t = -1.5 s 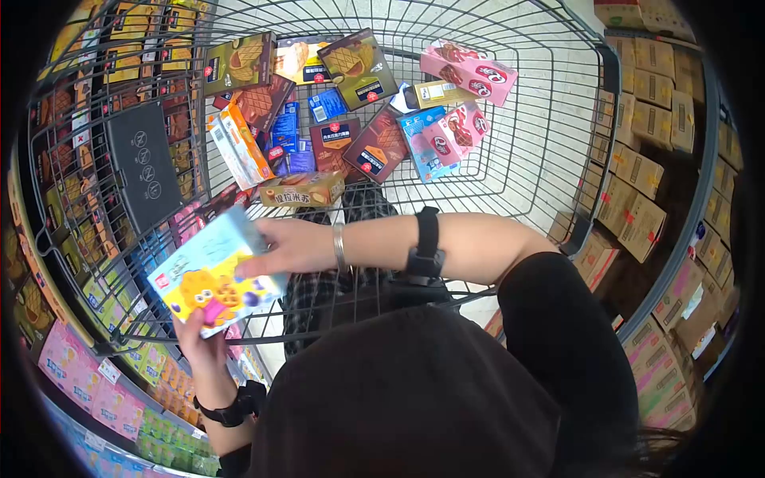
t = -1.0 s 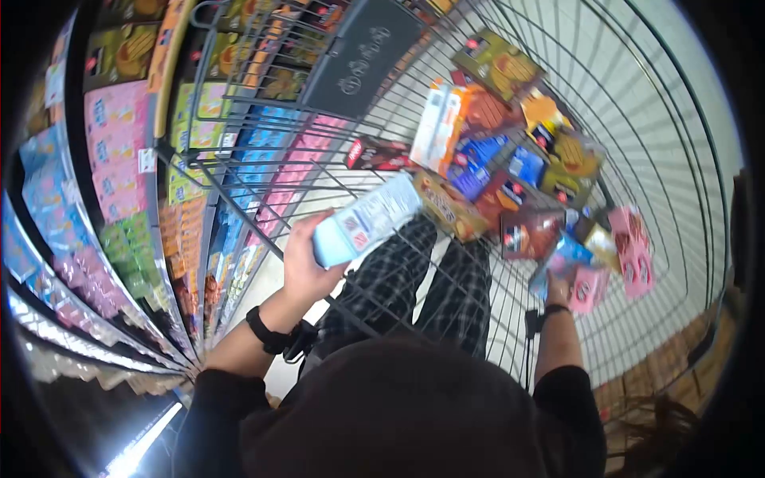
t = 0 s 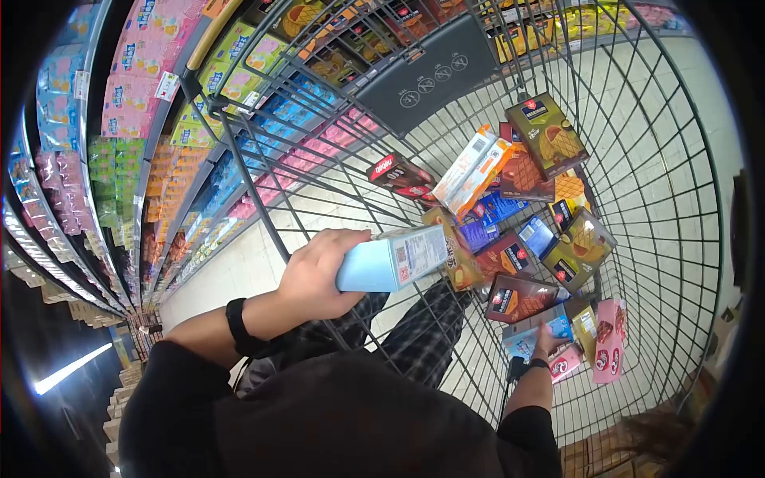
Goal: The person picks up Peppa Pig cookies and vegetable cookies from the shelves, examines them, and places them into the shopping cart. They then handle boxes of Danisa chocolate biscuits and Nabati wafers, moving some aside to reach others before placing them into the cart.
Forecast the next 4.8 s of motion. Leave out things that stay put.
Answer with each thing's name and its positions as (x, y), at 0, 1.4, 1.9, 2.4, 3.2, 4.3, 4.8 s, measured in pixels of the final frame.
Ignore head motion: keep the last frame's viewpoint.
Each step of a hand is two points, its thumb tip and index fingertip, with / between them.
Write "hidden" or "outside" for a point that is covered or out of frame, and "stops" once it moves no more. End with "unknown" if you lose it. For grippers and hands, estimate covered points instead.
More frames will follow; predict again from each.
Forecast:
light blue cookie box with yellow cartoon: (394, 259) (113, 197) (108, 183) (92, 174) (144, 186) (144, 164) (148, 165)
blue Peppa Pig cookie box: (537, 335) hidden (100, 211) (84, 209) hidden hidden hidden
left hand: (362, 282)/(365, 235) (133, 220)/(111, 213) (123, 203)/(108, 195) (103, 207)/(110, 179) (134, 194)/(143, 184) (133, 176)/(143, 167) (141, 178)/(150, 168)

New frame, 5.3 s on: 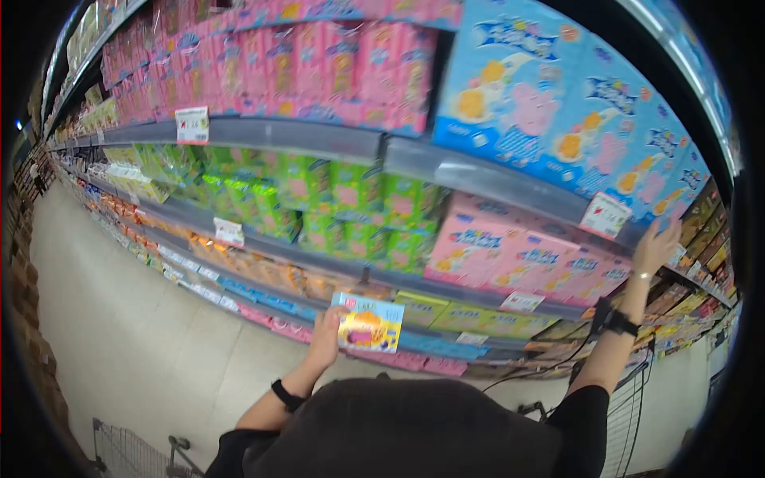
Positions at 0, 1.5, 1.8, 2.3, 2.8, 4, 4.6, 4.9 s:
light blue cookie box with yellow cartoon: (367, 324) (172, 302) (145, 223) (150, 211) (173, 236) (179, 223) (154, 204) (140, 205)
tray of green Peppa Pig snack packs: hidden (185, 165) (190, 159) (228, 165) (257, 163) (221, 164) stops
left hand: (333, 316)/(346, 312) (169, 297)/(175, 243) (146, 223)/(145, 179) (152, 209)/(154, 169) (173, 228)/(188, 188) (183, 229)/(184, 175) (148, 200)/(147, 170) (137, 203)/(141, 172)
right hand: (659, 219)/(676, 215) (226, 387)/(236, 378) (199, 179)/(203, 157) (237, 156)/(247, 130) (258, 160)/(299, 161) (257, 176)/(270, 174) (167, 189)/(171, 178) (173, 196)/(173, 184)

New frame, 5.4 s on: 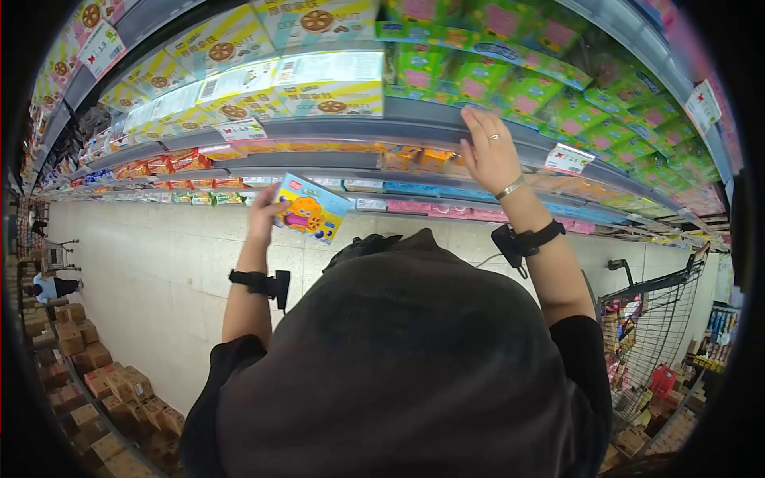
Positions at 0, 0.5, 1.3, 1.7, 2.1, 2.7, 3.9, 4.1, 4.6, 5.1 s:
light blue cookie box with yellow cartoon: (311, 209) (328, 199) (271, 286) (253, 264) (235, 252) (274, 173) hidden hidden hidden hidden
left hand: (286, 203)/(282, 185) (306, 193)/(305, 171) (261, 283)/(262, 253) (231, 260)/(233, 220) (215, 252)/(225, 234) (261, 184)/(255, 171) (284, 228)/(289, 224) (354, 265)/(359, 259) (565, 331)/(567, 323) (655, 371)/(658, 368)
right hand: (469, 144)/(463, 116) (403, 111)/(389, 88) (383, 269)/(383, 259) (266, 291)/(276, 263) (244, 270)/(259, 247) (296, 329)/(300, 328) (332, 384)/(335, 381) (393, 396)/(397, 392) (519, 438)/(521, 434) (575, 463)/(574, 460)

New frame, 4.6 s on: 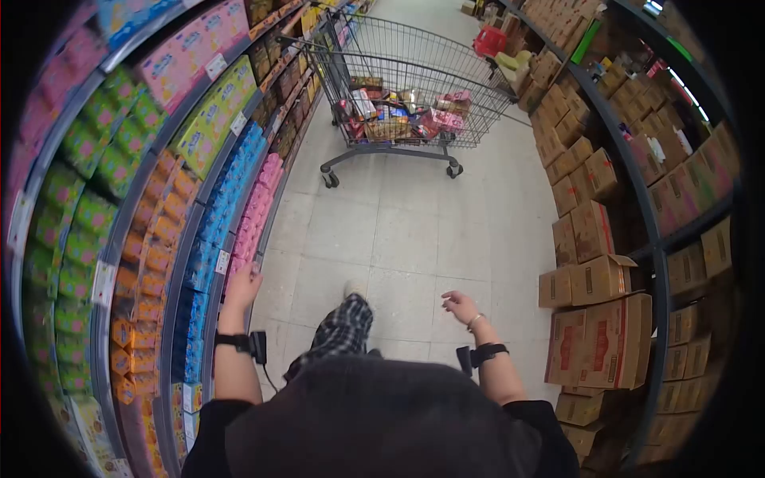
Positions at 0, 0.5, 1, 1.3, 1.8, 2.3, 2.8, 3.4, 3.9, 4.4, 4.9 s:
olive green chocolate biscuit box: hidden hidden (417, 95) (417, 95) (415, 91) (415, 86) (438, 69) (439, 31) (430, 1) outside outside
wire shopping cart: (400, 96) (400, 96) (400, 96) (410, 106) (408, 96) (400, 82) (393, 60) (408, 44) (425, 12) (425, 12) (391, 29)
left hand: (259, 276)/(255, 270) (401, 80)/(400, 75) (429, 47)/(425, 46) (425, 62)/(421, 62) (423, 64)/(422, 65) (421, 61)/(420, 62) (422, 63)/(419, 61) (429, 51)/(425, 53) (415, 11)/(405, 5) outside outside
right hand: (445, 303)/(443, 297) (533, 182)/(530, 182) (510, 47)/(506, 48) (470, 17)/(466, 20) (423, 92)/(426, 97) (423, 90)/(423, 93) (450, 72)/(447, 78) (452, 38)/(448, 36) outside (411, 9)/(409, 6) (405, 38)/(407, 42)

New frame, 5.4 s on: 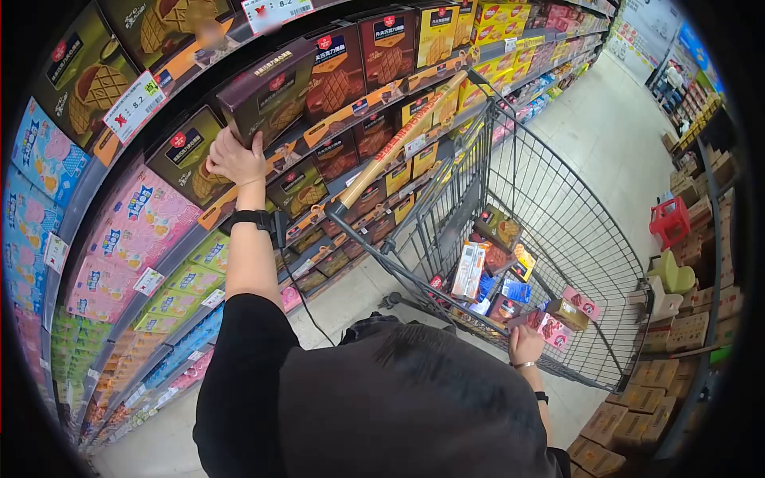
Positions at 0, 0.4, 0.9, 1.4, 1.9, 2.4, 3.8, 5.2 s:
olive green chocolate biscuit box: (269, 94) (262, 98) (261, 92) (254, 106) (233, 119) (265, 106) stops
olive green chocolate biscuit box: (498, 227) (498, 227) (498, 227) (498, 227) (498, 227) (498, 227) (498, 227) (576, 196)
dark red chocolate biscuit box: (494, 255) (494, 255) (494, 255) (494, 255) (494, 255) (494, 255) (494, 255) (569, 237)
wire shopping cart: (514, 257) (507, 253) (520, 253) (519, 250) (508, 248) (507, 241) (541, 242) (553, 195)
left hand: (262, 129)/(227, 125) (259, 131)/(229, 133) (261, 130)/(225, 133) (245, 139)/(215, 139) (236, 138)/(228, 134) (243, 136)/(220, 132) (401, 195)/(402, 161) (434, 153)/(434, 125)
right hand: (516, 329)/(518, 333) (518, 326)/(519, 330) (521, 321)/(523, 325) (523, 321)/(525, 317) (524, 320)/(523, 326) (523, 321)/(523, 328) (594, 166)/(580, 168) (602, 230)/(599, 225)

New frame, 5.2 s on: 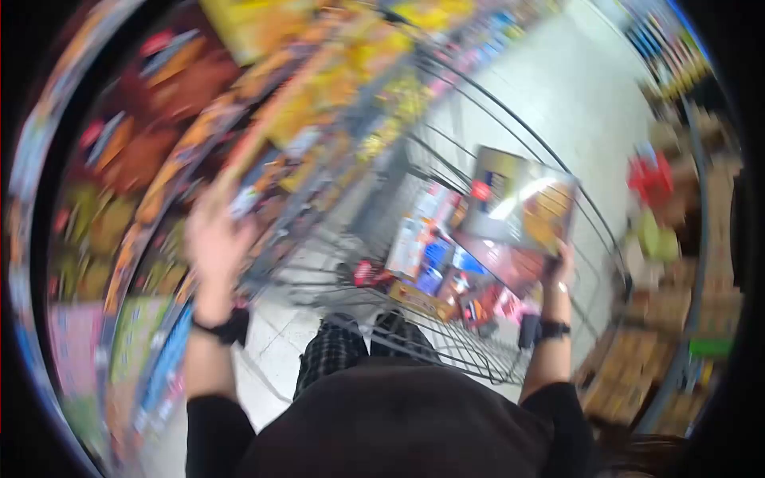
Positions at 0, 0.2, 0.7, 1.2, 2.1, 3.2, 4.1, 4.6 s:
olive green chocolate biscuit box: (520, 200) (470, 192) (204, 290) (168, 280) (61, 269) (53, 258) hidden hidden
dark red chocolate biscuit box: (504, 258) (432, 299) (230, 368) (234, 347) (237, 344) (218, 347) (211, 279) (228, 183)
wire shopping cart: (460, 233) (389, 283) stops
left hand: (244, 220)/(230, 182) (228, 265)/(207, 225) (190, 323)/(194, 303) (136, 320)/(134, 295) (48, 341)/(48, 321) (50, 299)/(47, 322) (187, 297)/(174, 279) (222, 202)/(205, 186)
right hand: (559, 245)/(557, 232) (557, 265)/(541, 221) (244, 308)/(245, 279) (265, 307)/(263, 295) (277, 310)/(274, 301) (274, 314)/(267, 297) (248, 303)/(263, 287) (336, 320)/(333, 316)

